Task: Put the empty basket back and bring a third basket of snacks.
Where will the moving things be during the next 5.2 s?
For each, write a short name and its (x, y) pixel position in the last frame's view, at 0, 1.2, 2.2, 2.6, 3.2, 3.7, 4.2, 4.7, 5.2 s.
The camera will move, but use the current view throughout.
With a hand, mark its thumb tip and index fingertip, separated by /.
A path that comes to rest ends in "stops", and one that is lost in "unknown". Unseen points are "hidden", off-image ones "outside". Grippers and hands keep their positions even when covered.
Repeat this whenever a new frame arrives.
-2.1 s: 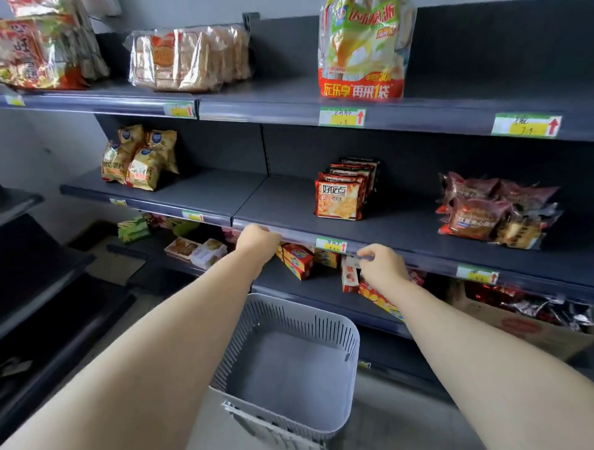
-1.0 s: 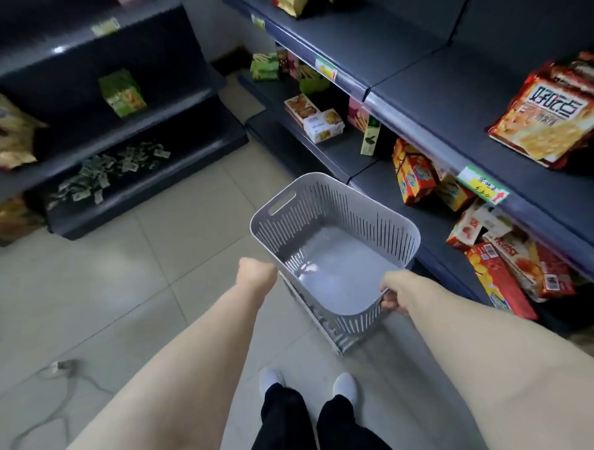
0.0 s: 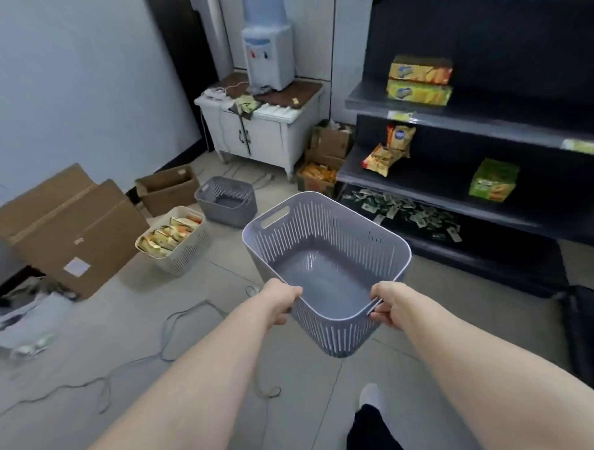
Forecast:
gray plastic basket: (327, 269) (255, 171) (228, 187) (237, 186) stops
white plastic basket: (175, 243) (175, 243) (175, 243) (175, 243) (179, 239) (193, 253) (193, 249) (171, 216) (175, 181)
left hand: (300, 288)/(295, 292) (213, 151)/(210, 158) (191, 159)/(190, 157) (175, 172)/(174, 169) (148, 223)/(148, 222) (147, 243)/(149, 254) (142, 238)/(149, 247) (102, 186)/(120, 195) (104, 134)/(124, 145)
right hand: (375, 301)/(374, 302) (259, 144)/(267, 149) (220, 160)/(221, 161) (206, 164)/(209, 169) (183, 199)/(185, 201) (192, 215)/(196, 212) (191, 206)/(191, 207) (170, 162)/(173, 167) (187, 125)/(189, 135)

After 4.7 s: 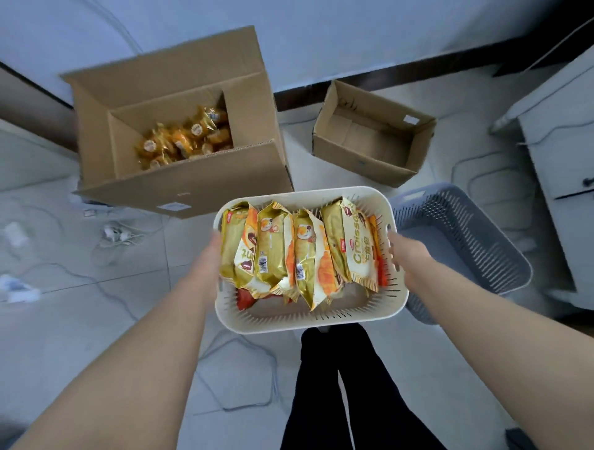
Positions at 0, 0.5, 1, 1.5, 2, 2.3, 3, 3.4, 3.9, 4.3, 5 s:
white plastic basket: (311, 261) (367, 251) (489, 358) outside outside outside outside outside outside outside outside
left hand: (218, 226)/(244, 246) (284, 147)/(313, 207) outside/(567, 307) outside unknown
right hand: (388, 232)/(383, 246) (544, 265)/(506, 283) outside outside unknown

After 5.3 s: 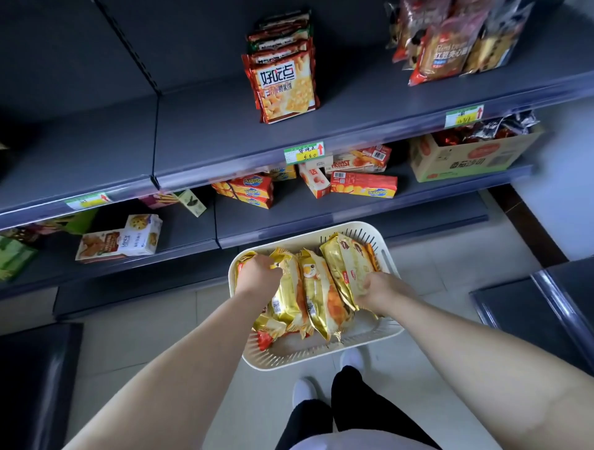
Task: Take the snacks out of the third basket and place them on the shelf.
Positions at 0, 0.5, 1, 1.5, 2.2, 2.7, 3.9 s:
yellow croissant bag: (348, 269) (347, 269) (344, 237) (313, 208) (337, 206) (363, 220) (402, 250)
left hand: (276, 269)/(275, 258) (283, 268)/(283, 259) (335, 286)/(308, 259) (279, 242)/(277, 235) (326, 223)/(340, 234) (337, 259)/(335, 269) (349, 282)/(312, 271)
right hand: (355, 297)/(364, 287) (367, 293)/(361, 295) (370, 219)/(362, 230) (346, 215)/(344, 229) (396, 264)/(392, 251) (430, 251)/(433, 240) (439, 240)/(441, 229)

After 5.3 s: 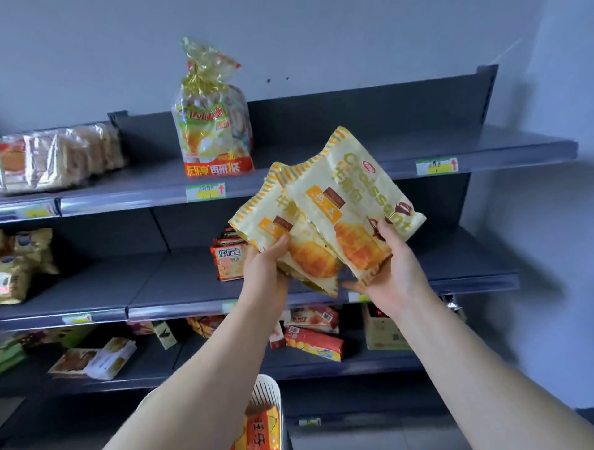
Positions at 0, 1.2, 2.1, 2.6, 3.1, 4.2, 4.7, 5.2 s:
yellow croissant bag: (353, 204) (338, 131) (343, 125) (337, 124) (335, 121) (322, 158) hidden hidden
yellow croissant bag: (283, 232) hidden hidden (312, 106) (312, 106) hidden hidden hidden
yellow croissant bag: (190, 446) (190, 446) (190, 446) (190, 446) (190, 446) (190, 446) (190, 446) (202, 440)
left hand: (291, 240)/(283, 230) (325, 140)/(309, 135) (335, 134)/(327, 138) (325, 132)/(310, 133) (311, 134)/(310, 129) (187, 344)/(186, 333) (123, 431)/(125, 428) (169, 446)/(163, 432)
right hand: (375, 220)/(357, 218) (347, 132)/(352, 121) (349, 133)/(349, 123) (341, 125)/(373, 103) (353, 122)/(359, 113) (264, 342)/(262, 332) (205, 401)/(207, 397) (221, 405)/(221, 399)

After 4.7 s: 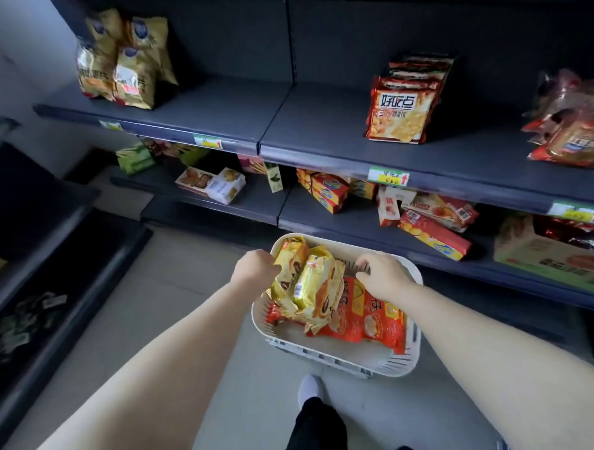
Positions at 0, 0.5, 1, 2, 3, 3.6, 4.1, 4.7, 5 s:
yellow croissant bag: (317, 286) (325, 286) (330, 289) (358, 292) (382, 230) (399, 242) (410, 248) (410, 265) (400, 260)
yellow croissant bag: (288, 267) (288, 267) (288, 267) (288, 267) (299, 274) (338, 285) (344, 295) (343, 304) (343, 285)
left hand: (278, 268)/(276, 264) (311, 290)/(304, 275) (333, 301)/(309, 283) (356, 298)/(345, 300) (294, 265)/(267, 261) (306, 263)/(313, 260) (323, 277)/(314, 266) (342, 303)/(318, 294) (342, 281)/(330, 276)
right hand: (359, 270)/(356, 264) (371, 277)/(366, 270) (406, 284)/(397, 276) (391, 290)/(401, 288) (380, 236)/(398, 235) (399, 245)/(410, 243) (414, 253)/(423, 252) (420, 263)/(425, 265) (413, 260)/(412, 260)

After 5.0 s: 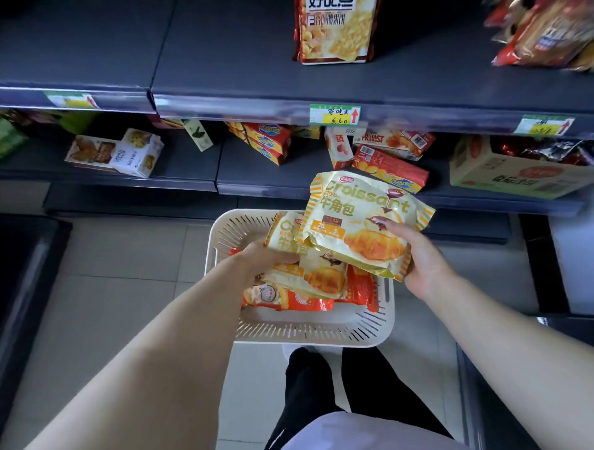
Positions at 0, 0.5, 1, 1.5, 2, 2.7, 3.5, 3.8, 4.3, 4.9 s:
yellow croissant bag: (364, 223) (408, 215) outside hidden hidden hidden hidden hidden hidden hidden
yellow croissant bag: (304, 260) (312, 211) outside hidden outside hidden hidden hidden hidden hidden
left hand: (302, 260)/(287, 253) (315, 219)/(293, 210) outside unknown
right hand: (379, 224)/(377, 220) (438, 234)/(424, 225) outside unknown

